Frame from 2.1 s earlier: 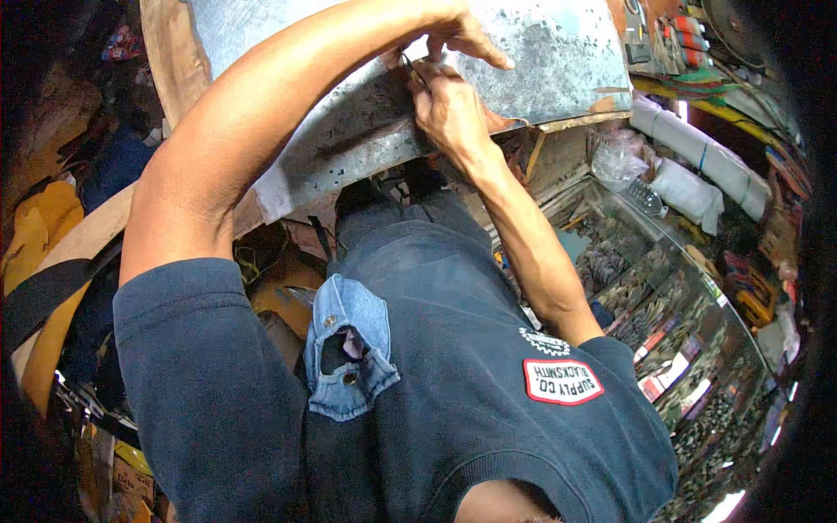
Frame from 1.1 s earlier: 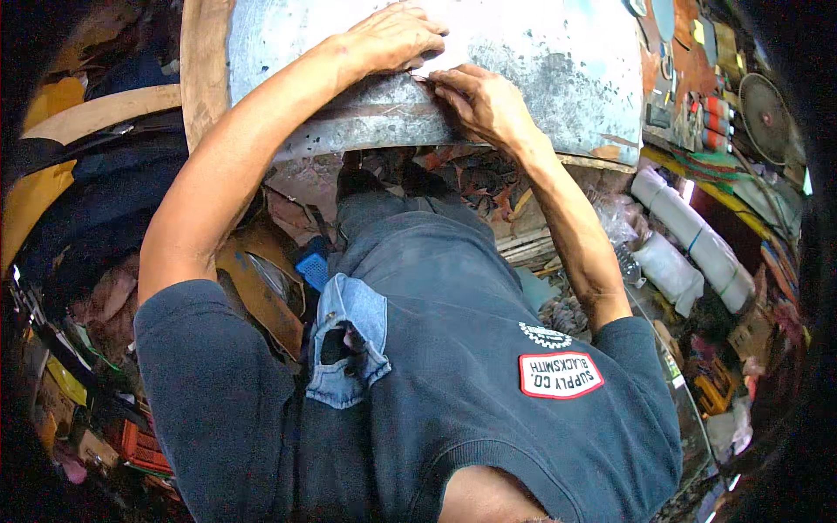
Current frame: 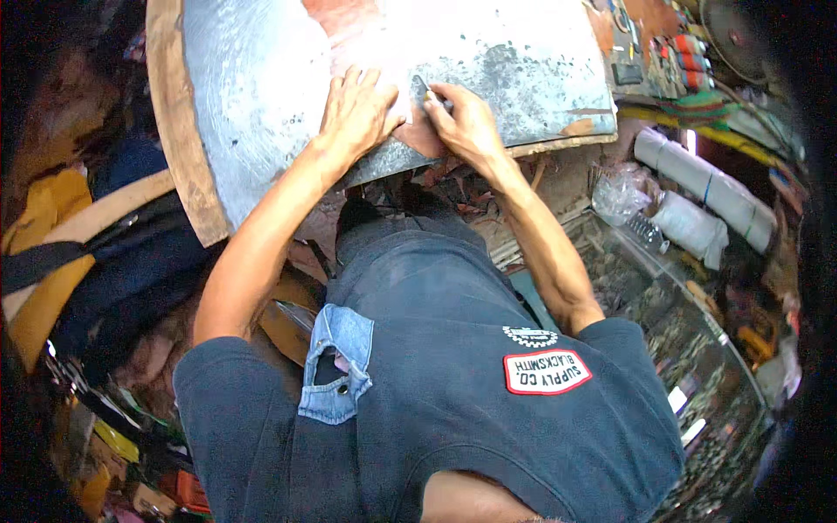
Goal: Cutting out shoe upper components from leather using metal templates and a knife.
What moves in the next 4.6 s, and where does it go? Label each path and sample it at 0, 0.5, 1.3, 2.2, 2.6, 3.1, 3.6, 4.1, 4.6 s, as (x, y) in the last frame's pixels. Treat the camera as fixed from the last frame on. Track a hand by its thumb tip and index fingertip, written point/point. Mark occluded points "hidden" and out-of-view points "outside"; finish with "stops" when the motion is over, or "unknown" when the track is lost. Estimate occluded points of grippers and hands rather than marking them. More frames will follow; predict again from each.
small cutting knife: (433, 94) (418, 89) (440, 136) (383, 59) (364, 66) (379, 62) (407, 35) (421, 86) (423, 80)
left hand: (398, 117)/(391, 93) (401, 114)/(400, 82) (408, 112)/(403, 82) (400, 118)/(396, 95) (397, 117)/(393, 95) (398, 123)/(393, 94) (394, 126)/(389, 96) (395, 130)/(381, 93) (362, 76)/(343, 60)
right hand: (431, 104)/(433, 88) (414, 94)/(418, 82) (427, 145)/(443, 128) (407, 65)/(385, 49) (382, 64)/(363, 58) (392, 56)/(377, 54) (414, 28)/(400, 29) (413, 93)/(422, 80) (409, 84)/(414, 92)

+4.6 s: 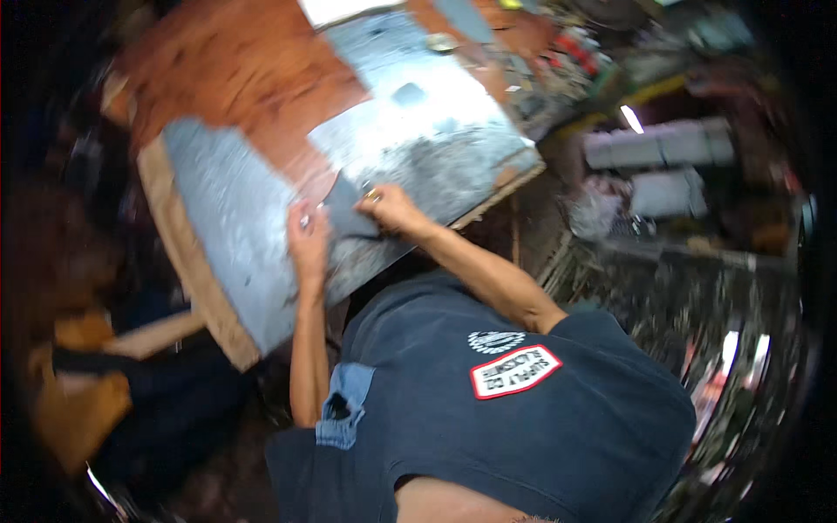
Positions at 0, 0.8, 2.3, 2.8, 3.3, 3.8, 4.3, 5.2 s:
small cutting knife: (373, 195) (531, 111) (485, 64) (466, 112) (454, 116) (449, 116) (449, 119) (507, 85)
large brown leather hide: (242, 78) (289, 60) (330, 54) stops
angular metal template with yellow labeled side: (347, 209) (518, 88) (455, 146) stops
stack of cut brown leather pieces: hidden (490, 75) (477, 83) (434, 124) (433, 122) (431, 119) (429, 117) (475, 90)
left hand: (327, 208)/(309, 199) (317, 235)/(319, 237) (360, 164)/(318, 143) (432, 137)/(415, 112) (428, 134)/(417, 113) (428, 128)/(414, 108) (421, 130)/(406, 111) (425, 126)/(415, 116)
right hand: (363, 202)/(369, 207) (519, 100)/(523, 102) (482, 73)/(486, 66) (458, 124)/(447, 97) (448, 122)/(440, 105) (440, 118)/(441, 106) (437, 123)/(439, 109) (489, 88)/(485, 85)

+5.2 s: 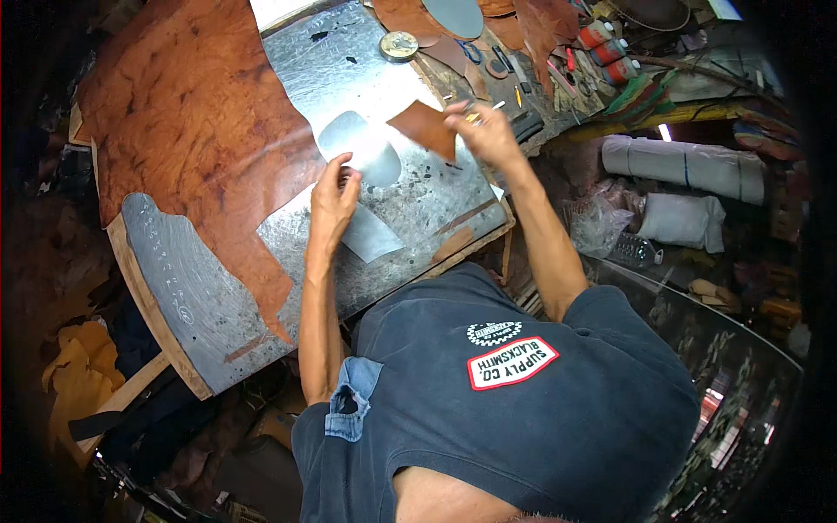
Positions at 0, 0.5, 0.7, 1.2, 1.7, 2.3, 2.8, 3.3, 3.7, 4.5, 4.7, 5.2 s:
small cutting knife: (479, 115) (501, 110) (484, 89) (393, 229) (389, 231) (335, 241) (350, 269) (343, 290) (341, 288) (344, 280) (341, 276) (318, 241)
large brown leather hide: (196, 131) (196, 131) (196, 131) (220, 208) (235, 219) (246, 239) stops
angular metal template with yellow labeled side: (370, 234) (370, 234) (370, 234) (345, 239) (342, 238) (285, 283) (286, 286) (287, 283) (287, 281) stops
stack of cut brown leather pieces: (425, 128) (465, 93) (459, 97) (456, 104) (456, 104) (456, 104) hidden hidden hidden hidden hidden hidden
left hand: (360, 176)/(353, 159) (288, 257)/(280, 245) (263, 300)/(251, 295) (263, 284)/(244, 279) (279, 272)/(261, 258) (306, 288)/(274, 256) (308, 291)/(278, 249) (304, 295)/(271, 252) (303, 297)/(264, 252) (307, 294)/(269, 248) (311, 292)/(271, 247) (305, 294)/(270, 249)
right hand: (452, 121)/(449, 112) (479, 96)/(482, 101) (478, 100)/(489, 99) (384, 239)/(380, 197) (386, 237)/(385, 211) (331, 252)/(335, 238) (345, 276)/(338, 252) (342, 294)/(330, 270) (344, 295)/(331, 269) (340, 292)/(330, 265) (332, 287)/(324, 257) (317, 255)/(301, 229)

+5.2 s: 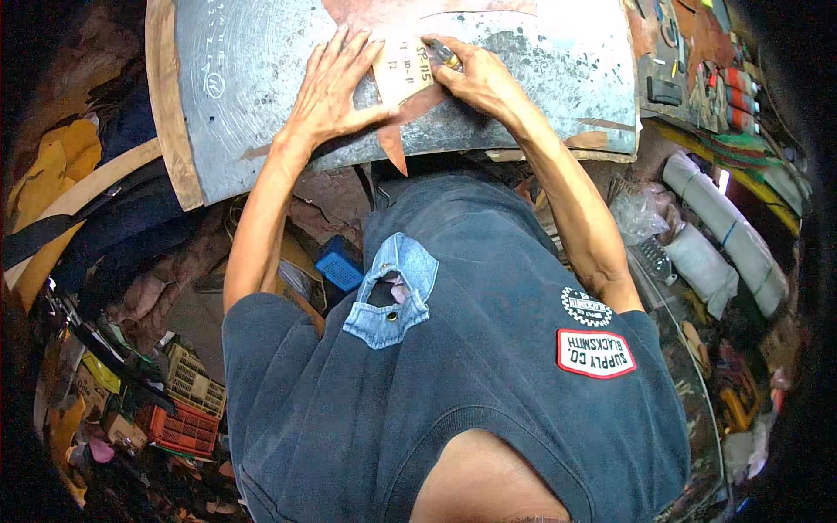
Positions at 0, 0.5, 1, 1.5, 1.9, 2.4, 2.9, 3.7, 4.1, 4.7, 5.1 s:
small cutting knife: (445, 55) (448, 76) (453, 92) (457, 94) (499, 121) (399, 59) (387, 54) (392, 132) (397, 155) (410, 161) (415, 119)
angular metal template with yellow labeled side: (404, 71) (407, 82) (406, 82) (408, 84) (415, 88) hidden hidden (411, 78) stops
left hand: (391, 107)/(379, 37) (384, 105)/(379, 40) (385, 109)/(381, 43) (385, 111)/(387, 54) (395, 101)/(400, 75) (461, 71)/(412, 69) (426, 74)/(404, 67) (379, 100)/(402, 90) (374, 117)/(401, 95) (381, 116)/(401, 96) (402, 106)/(409, 85)
right hand: (437, 68)/(427, 35) (441, 88)/(436, 52) (439, 103)/(438, 65) (439, 98)/(439, 61) (497, 128)/(495, 104) (391, 69)/(398, 48) (383, 64)/(391, 43) (387, 137)/(394, 114) (394, 162)/(398, 139) (407, 165)/(409, 145) (441, 127)/(418, 115)

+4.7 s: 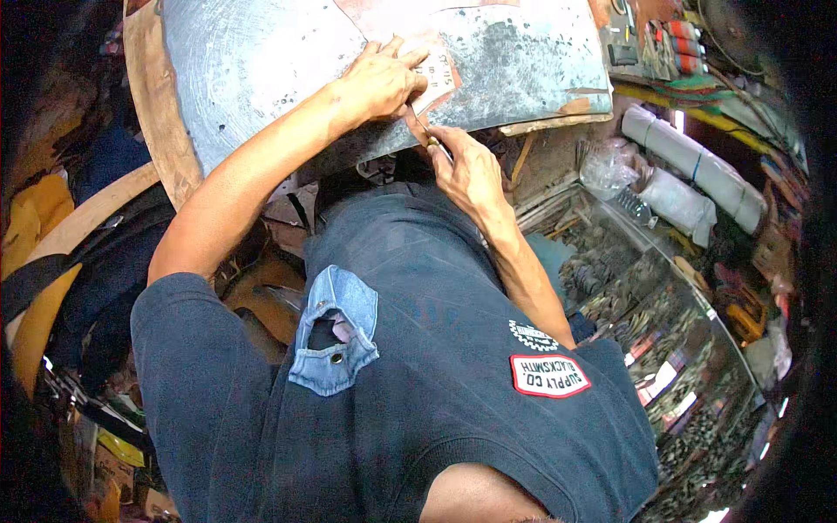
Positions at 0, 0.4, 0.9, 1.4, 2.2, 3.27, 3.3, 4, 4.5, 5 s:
small cutting knife: (438, 144) (433, 107) (442, 92) (463, 87) (409, 37) (452, 49) (452, 48) (454, 65) (454, 68) (457, 92)
left hand: (397, 109)/(414, 88) (416, 98)/(420, 78) (421, 90)/(431, 78) (414, 101)/(430, 82) (423, 96)/(428, 76) (425, 97)/(427, 76) (424, 98)/(427, 76) (424, 91)/(437, 66) stops
right hand: (437, 148)/(434, 130) (457, 112)/(435, 103) (474, 88)/(448, 85) (489, 84)/(464, 79) (422, 41)/(410, 29) (469, 50)/(457, 43) (470, 50)/(457, 43) (455, 69)/(456, 57) (454, 67)/(454, 56) (462, 98)/(461, 89)

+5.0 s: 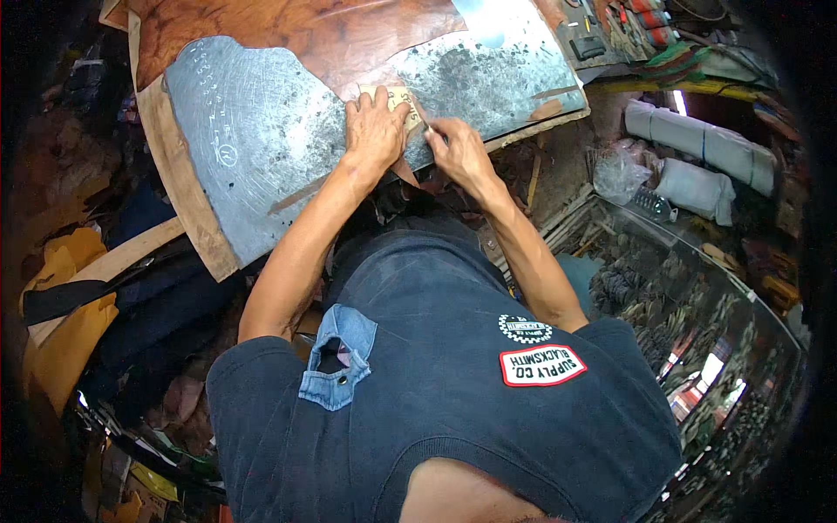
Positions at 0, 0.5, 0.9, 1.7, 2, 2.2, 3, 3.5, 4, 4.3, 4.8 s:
small cutting knife: (428, 126) (429, 132) (427, 114) (592, 51) (577, 38) (572, 17) (448, 4) (469, 19) hidden hidden hidden
large brown leather hide: (307, 26) (307, 26) (307, 26) (307, 26) (307, 26) (307, 26) (332, 9) (335, 11) (358, 37) (358, 39) (278, 0)
angular metal template with yellow labeled side: (399, 107) (399, 107) (389, 105) (565, 32) (555, 8) (544, 4) stops
rounded metal template: (481, 21) (481, 21) (481, 21) (481, 21) (481, 21) (481, 21) (468, 18) (487, 33) (500, 55) (498, 55) hidden
left hand: (402, 128)/(403, 108) (405, 146)/(396, 102) (400, 140)/(390, 102) (435, 133)/(418, 100) (425, 155)/(409, 123) (429, 180)/(418, 154) (309, 87)/(295, 96) (343, 126)/(347, 146) (384, 160)/(386, 164) (399, 187)/(411, 192) unknown
right hand: (431, 130)/(431, 121) (442, 140)/(434, 128) (408, 110)/(408, 112) (576, 43)/(571, 35) (571, 18)/(567, 14) (559, 16)/(561, 10) (441, 13)/outside (460, 22)/(467, 6) (479, 32)/(484, 15) stops

